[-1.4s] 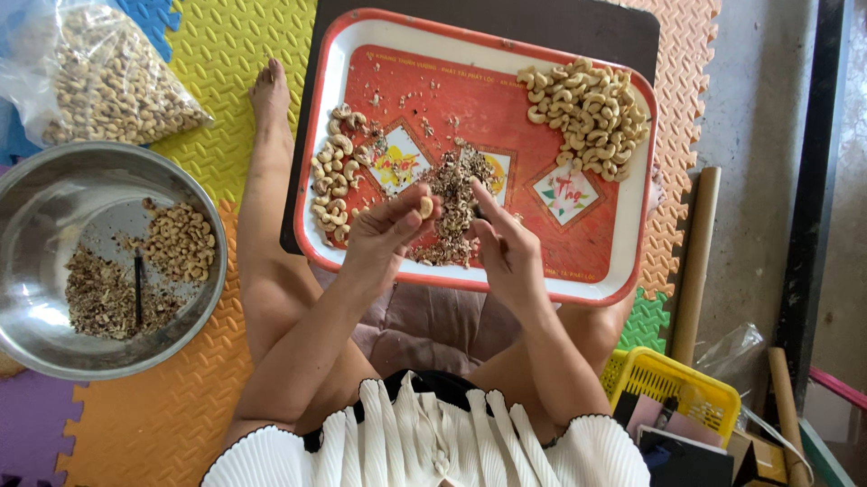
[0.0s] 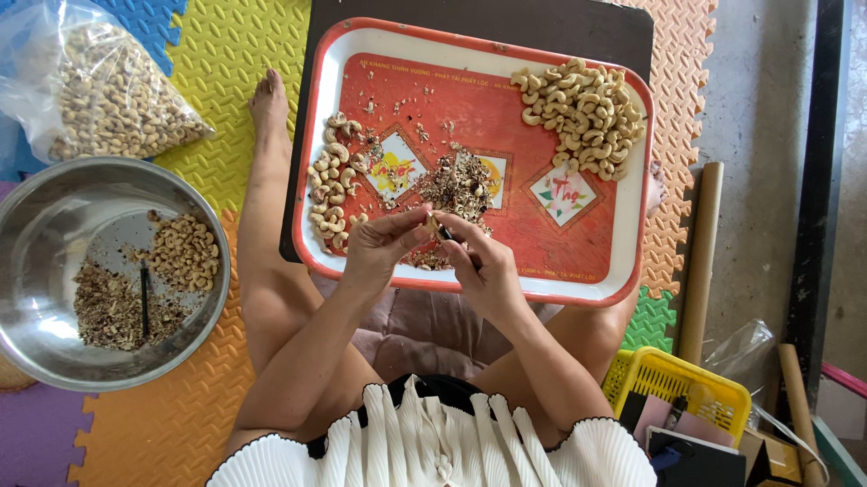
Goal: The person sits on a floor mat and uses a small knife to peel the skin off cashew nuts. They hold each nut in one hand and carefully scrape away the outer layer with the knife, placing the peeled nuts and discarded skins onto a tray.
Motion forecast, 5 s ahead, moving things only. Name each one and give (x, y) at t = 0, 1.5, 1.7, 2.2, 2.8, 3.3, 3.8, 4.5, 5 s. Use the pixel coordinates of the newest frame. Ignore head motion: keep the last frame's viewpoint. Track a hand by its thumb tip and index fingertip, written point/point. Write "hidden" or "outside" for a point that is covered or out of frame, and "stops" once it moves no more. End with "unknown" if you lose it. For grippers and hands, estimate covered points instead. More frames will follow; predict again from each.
small black-handled knife: (444, 233) (431, 241) (433, 243) (432, 240) (434, 239) (448, 226) (425, 240) (431, 234) (429, 234)
cashew nut: (431, 221) (415, 220) (418, 219) (418, 222) (417, 225) (409, 213) stops
left hand: (427, 231)/(424, 207) (409, 225)/(410, 207) (413, 225)/(414, 209) (410, 224)/(413, 211) (410, 222)/(414, 202) (403, 215)/(406, 197) (399, 208)/(403, 188) (409, 216)/(410, 195) (410, 214)/(410, 195)
right hand: (448, 243)/(439, 212) (439, 250)/(420, 220) (441, 255)/(419, 225) (437, 253)/(419, 222) (443, 249)/(421, 214) (453, 240)/(440, 210) (426, 248)/(413, 216) (441, 243)/(424, 214) (437, 242)/(421, 213)

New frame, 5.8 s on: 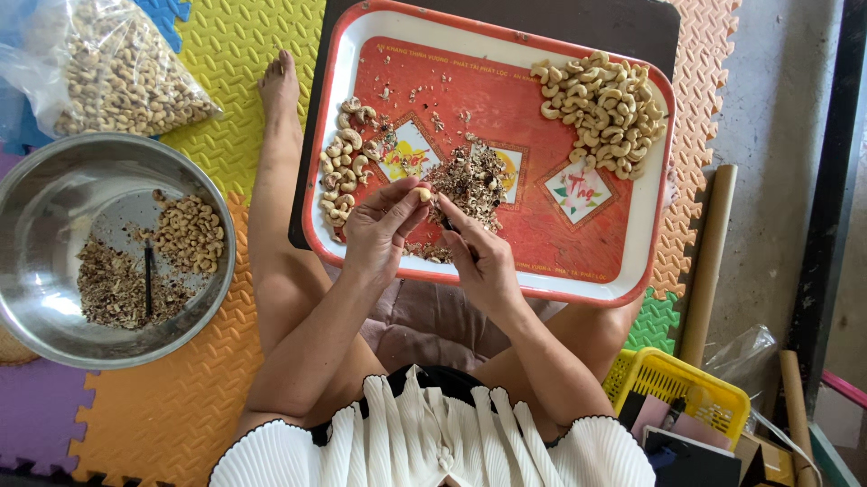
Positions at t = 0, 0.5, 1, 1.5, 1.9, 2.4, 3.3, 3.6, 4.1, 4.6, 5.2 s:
small black-handled knife: (446, 223) (445, 224) (455, 216) (496, 214) (486, 235) (481, 235) (472, 234) (476, 227) (462, 228) stops
cashew nut: (424, 196) (430, 198) (432, 199) (438, 205) (454, 219) hidden hidden hidden hidden hidden hidden
cashew nut: hidden hidden hidden hidden hidden hidden hidden (441, 197) (439, 216) (441, 224) (438, 227)
left hand: (414, 197)/(414, 181) (420, 207)/(423, 187) (424, 208)/(420, 181) (435, 213)/(425, 184) (450, 231)/(453, 201) (475, 238)/(481, 216) (377, 128)/(378, 93) (431, 198)/(439, 183) (430, 224)/(431, 193) (431, 235)/(435, 210) (429, 233)/(433, 214)
right hand: (448, 234)/(443, 196) (447, 231)/(436, 199) (461, 227)/(451, 193) (466, 218)/(471, 211) (455, 229)/(459, 219) (606, 85)/(614, 91) (485, 241)/(465, 219) (483, 243)/(474, 211) (471, 239)/(461, 207) stops

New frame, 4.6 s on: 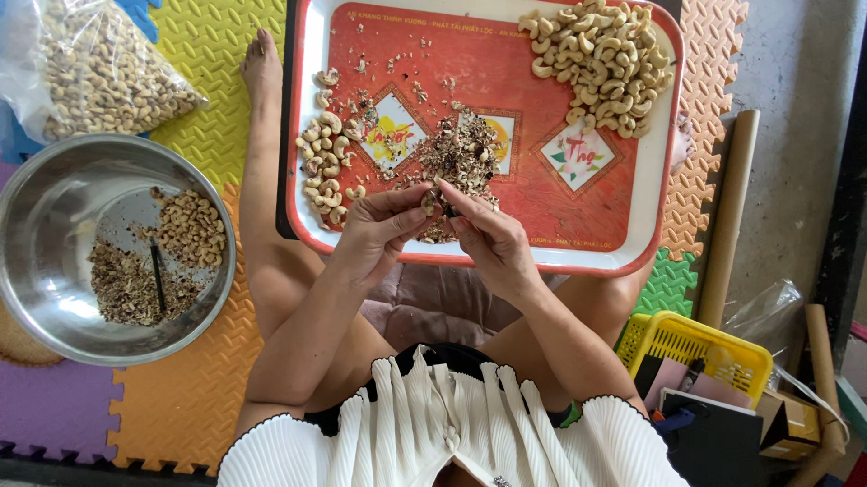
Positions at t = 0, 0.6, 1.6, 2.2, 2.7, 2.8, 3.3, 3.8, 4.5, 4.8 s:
small black-handled knife: (451, 211) (449, 210) (466, 190) (443, 214) (444, 218) (442, 219) (442, 214) stops
left hand: (420, 214)/(423, 187) (418, 212)/(422, 192) (416, 202)/(420, 181) (411, 200)/(416, 183) (412, 205)/(416, 186) (412, 205)/(416, 186) (410, 198)/(413, 181) (402, 193)/(408, 182) (404, 194)/(407, 184) (409, 195)/(412, 184)
right hand: (456, 216)/(443, 181) (453, 215)/(438, 181) (477, 204)/(461, 167) (445, 219)/(428, 188) (451, 229)/(436, 195) (447, 227)/(431, 194) (450, 222)/(434, 194) (438, 223)/(423, 190) (438, 223)/(421, 192) (443, 220)/(428, 194)

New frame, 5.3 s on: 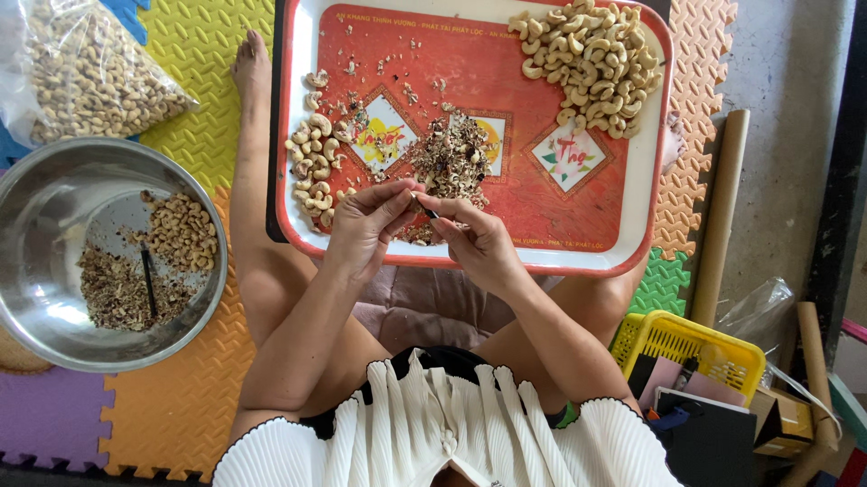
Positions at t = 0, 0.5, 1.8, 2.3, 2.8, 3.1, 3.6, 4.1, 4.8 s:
small black-handled knife: (431, 212) (446, 204) (429, 213) (428, 213) (432, 214) (434, 217) (433, 221) (434, 218) (447, 197)
cashew nut: (413, 198) (409, 189) (409, 194) (410, 193) (412, 197) (415, 201) (414, 202) (416, 204) (398, 181)
left hand: (408, 196)/(409, 182) (403, 199)/(402, 171) (403, 197)/(403, 180) (402, 197)/(404, 183) (406, 202)/(405, 183) (409, 205)/(407, 185) (413, 214)/(408, 185) (414, 216)/(407, 176) (386, 192)/(393, 165)
right hand: (437, 218)/(424, 197) (452, 214)/(438, 177) (435, 222)/(421, 191) (435, 223)/(423, 192) (437, 223)/(424, 191) (440, 225)/(432, 187) (439, 231)/(426, 193) (443, 227)/(429, 193) (454, 214)/(446, 172)

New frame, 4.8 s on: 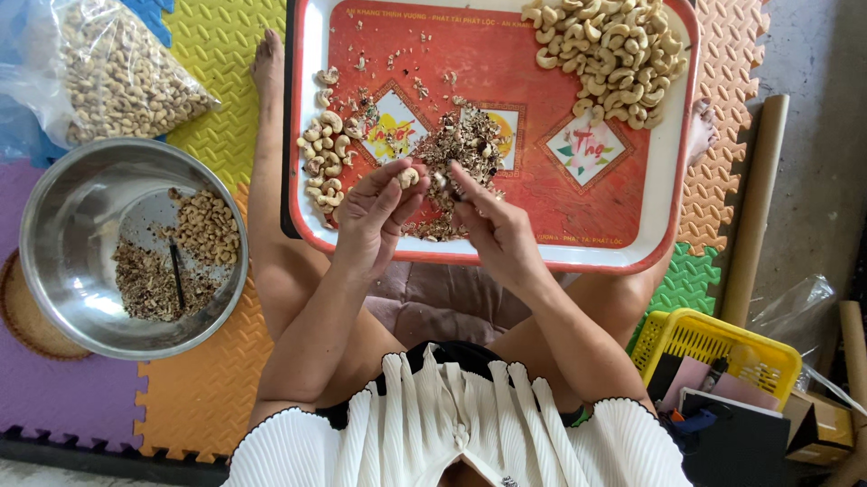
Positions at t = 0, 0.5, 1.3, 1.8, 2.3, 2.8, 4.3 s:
small black-handled knife: (457, 193) (436, 210) (442, 213) (439, 212) (437, 214) (463, 196) (443, 205)
cashew nut: (408, 177) (418, 184) (424, 192) (420, 193) (419, 195) (418, 187) (426, 195)
left hand: (396, 188)/(403, 161) (406, 193)/(412, 167) (413, 201)/(418, 176) (416, 202)/(418, 177) (421, 209)/(410, 171) (414, 201)/(411, 167) (425, 210)/(404, 160)
right hand: (464, 210)/(456, 168) (442, 217)/(429, 178) (450, 224)/(440, 183) (446, 224)/(435, 188) (441, 222)/(429, 185) (466, 207)/(452, 165) (451, 217)/(438, 182)

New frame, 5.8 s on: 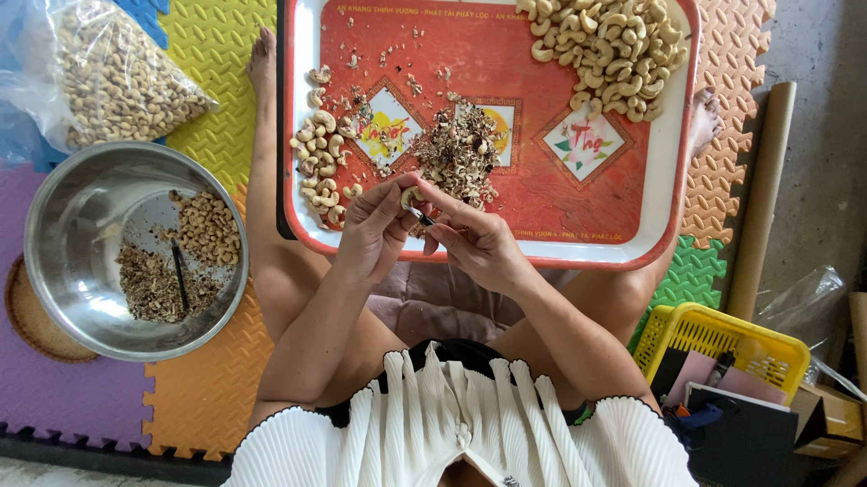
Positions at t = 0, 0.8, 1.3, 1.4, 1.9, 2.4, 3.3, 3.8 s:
small black-handled knife: (424, 219) (425, 204) (429, 200) (431, 197) (449, 197) (434, 217) stops
left hand: (396, 193)/(411, 177) (399, 189)/(405, 171) (406, 190)/(404, 169) (407, 190)/(405, 170) (397, 186)/(398, 161) (400, 192)/(405, 167) (406, 193)/(411, 174) (410, 194)/(413, 177)
right hand: (434, 229)/(423, 182) (428, 210)/(418, 167) (433, 210)/(419, 172) (436, 210)/(421, 174) (453, 209)/(441, 165) (443, 226)/(430, 182) stops

